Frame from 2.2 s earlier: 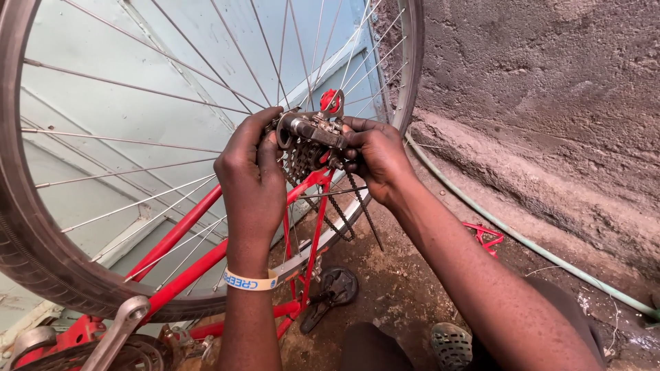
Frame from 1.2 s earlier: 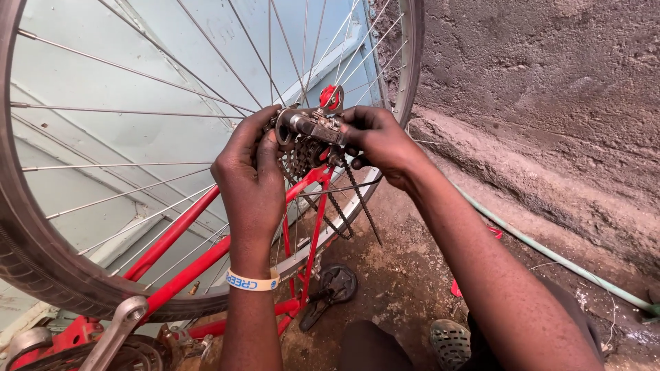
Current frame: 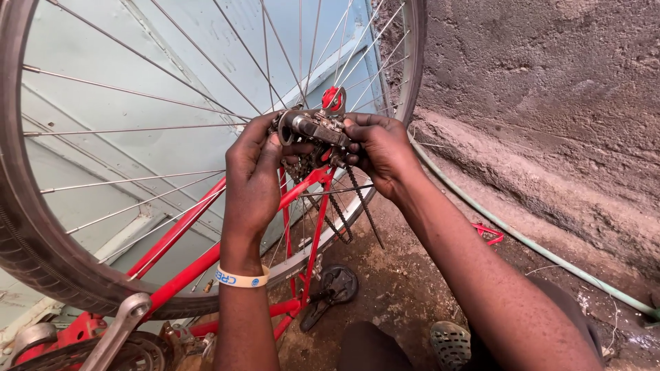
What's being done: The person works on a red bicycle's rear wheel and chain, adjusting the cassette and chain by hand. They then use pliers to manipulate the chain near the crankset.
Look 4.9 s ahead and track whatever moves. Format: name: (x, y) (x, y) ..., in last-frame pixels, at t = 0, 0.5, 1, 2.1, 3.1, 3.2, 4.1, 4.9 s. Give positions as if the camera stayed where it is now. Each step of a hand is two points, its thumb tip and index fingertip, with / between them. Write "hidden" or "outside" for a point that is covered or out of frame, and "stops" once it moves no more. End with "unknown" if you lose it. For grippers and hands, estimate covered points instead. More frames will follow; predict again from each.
bicycle chain: (356, 187) (357, 187) (358, 189) (364, 198) (364, 195) (361, 190) stops
right hand: (350, 124)/(346, 121) (344, 128)/(343, 116) (348, 126)/(359, 117) (350, 127)/(360, 122) (356, 126)/(354, 117) (355, 120)/(353, 111) (342, 132)/(343, 125) (340, 125)/(358, 108)

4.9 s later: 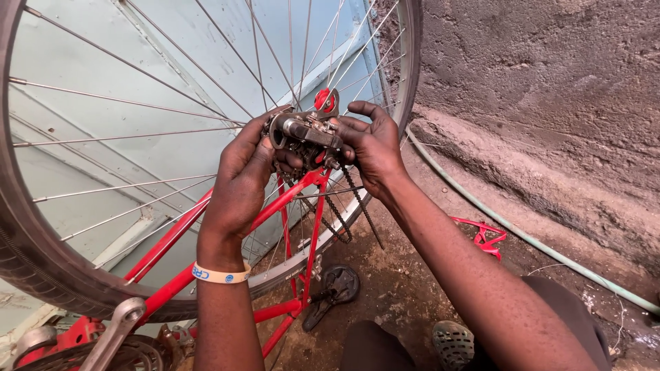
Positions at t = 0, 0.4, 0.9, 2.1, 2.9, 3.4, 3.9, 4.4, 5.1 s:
bicycle chain: (354, 189) (354, 189) (354, 190) (357, 190) (358, 193) (345, 221) (356, 189) stops
left hand: (268, 141)/(286, 109) (268, 141)/(285, 105) (272, 139)/(287, 107) (276, 127)/(298, 126) (281, 121)/(300, 110) (284, 123)/(300, 108) (285, 120)/(300, 109) stops
right hand: (335, 124)/(353, 107) (332, 134)/(344, 107) (335, 144)/(336, 108) (337, 143)/(340, 113) (335, 127)/(348, 115) (337, 124)/(347, 115) (343, 114)/(336, 106) (344, 108)/(340, 108) (351, 104)/(338, 107)

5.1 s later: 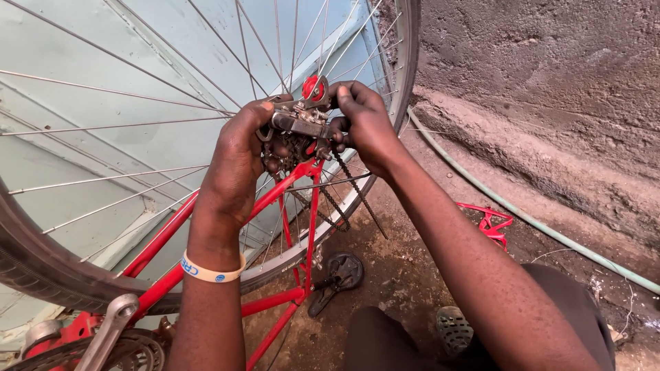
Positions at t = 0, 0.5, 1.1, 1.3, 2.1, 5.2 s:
bicycle chain: (352, 180) (350, 182) (345, 180) (342, 177) (348, 92) (225, 123)
rear derailleur with red pulley: (300, 123) (299, 123) (301, 119) (287, 121) (285, 122) (295, 99)
left hand: (272, 109)/(292, 100) (272, 107)/(292, 96) (238, 148)/(232, 122) (236, 113)/(238, 102) (248, 153)/(221, 114) (267, 145)/(249, 126)
right hand: (344, 90)/(331, 94) (333, 97)/(328, 97) (348, 90)/(339, 93) (357, 99)/(351, 95) (395, 78)/(390, 81) outside

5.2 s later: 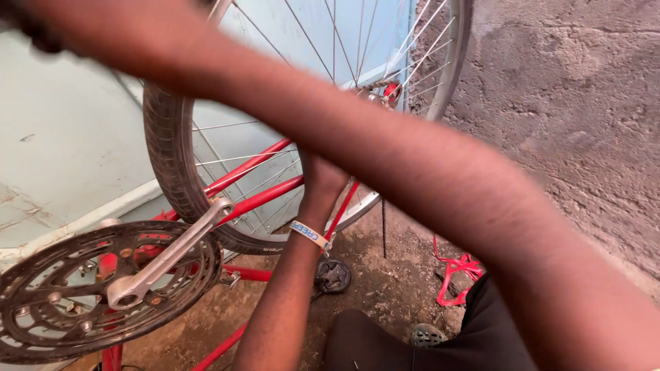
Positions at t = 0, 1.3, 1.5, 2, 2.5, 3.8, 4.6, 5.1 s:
bicycle chain: (377, 85) (236, 161) (240, 157) (253, 161) (253, 167) (255, 223) (239, 235) (244, 240)
rear derailleur with red pulley: (379, 97) (371, 118) stops
left hand: (353, 123)/(347, 104) (162, 183)/(179, 188) (156, 187)/(177, 194) (174, 195)/(192, 206) (173, 191)/(181, 224) (164, 260)/(184, 259) (118, 279)/(154, 277) (140, 309)/(181, 289)
right hand: outside/(56, 50) (399, 187)/(399, 178) (381, 186)/(403, 168) (373, 174)/(367, 179) (363, 184)/(358, 192) (333, 202)/(358, 180) (303, 213)/(312, 214) (279, 243)/(278, 227)

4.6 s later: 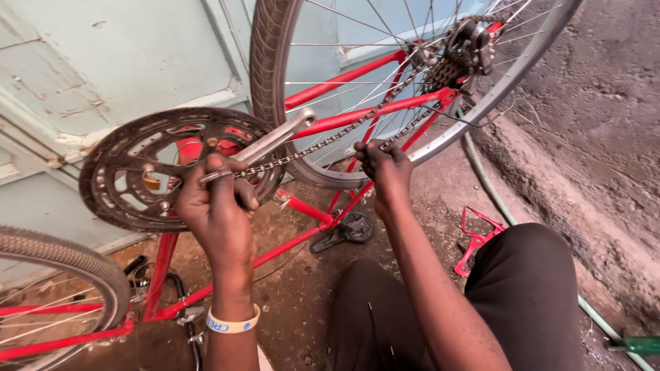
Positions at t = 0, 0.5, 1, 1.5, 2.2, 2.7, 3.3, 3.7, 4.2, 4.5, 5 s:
bicycle chain: (315, 148) (315, 156) (330, 180) (380, 149) (383, 148) (384, 157) (396, 160) (400, 160) (398, 159) (394, 162) (408, 158)
left hand: (216, 157)/(244, 164) (227, 192)/(260, 185) (268, 201)/(292, 198) (341, 177)/(360, 175) (365, 168)/(372, 178) (366, 176)/(378, 169) (357, 159)/(370, 162) (361, 171)/(369, 175) (350, 189)/(358, 186) (353, 183)/(362, 177) (373, 163)/(385, 159)
right hand: (369, 144)/(377, 147) (342, 169)/(340, 154) (370, 133)/(362, 129) (378, 120)/(371, 117) (375, 122)/(372, 118) (391, 143)/(380, 140) (364, 198)/(367, 190) (364, 199)/(366, 194) (357, 207)/(362, 206) (368, 206)/(370, 208) (383, 182)/(383, 181)

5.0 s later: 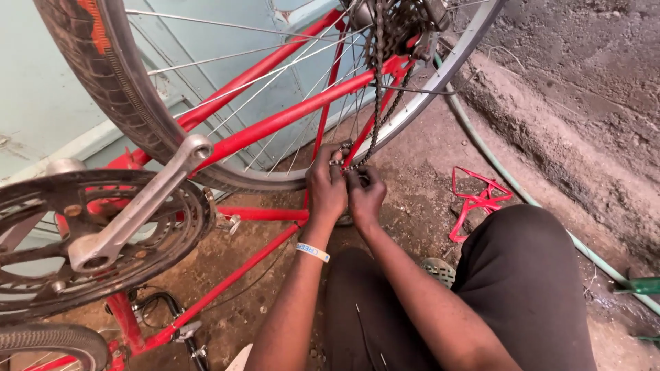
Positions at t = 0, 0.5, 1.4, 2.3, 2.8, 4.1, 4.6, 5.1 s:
bicycle chain: (373, 139) (352, 145) (293, 189) (310, 173) (306, 176) (243, 230) (246, 237) (244, 240)
left hand: (332, 156)/(345, 149) (294, 161)/(307, 158) (238, 217)/(263, 216) (226, 230)/(262, 225) (259, 240)/(254, 240) (237, 249)/(236, 234) (232, 254)/(222, 251) (229, 256)/(242, 251)
right hand: (352, 169)/(353, 168) (348, 197)/(351, 190) (276, 232)/(284, 221) (248, 242)/(247, 231) (249, 211)/(250, 207) (239, 235)/(251, 226) (245, 241)/(248, 230) (243, 230)/(256, 230)

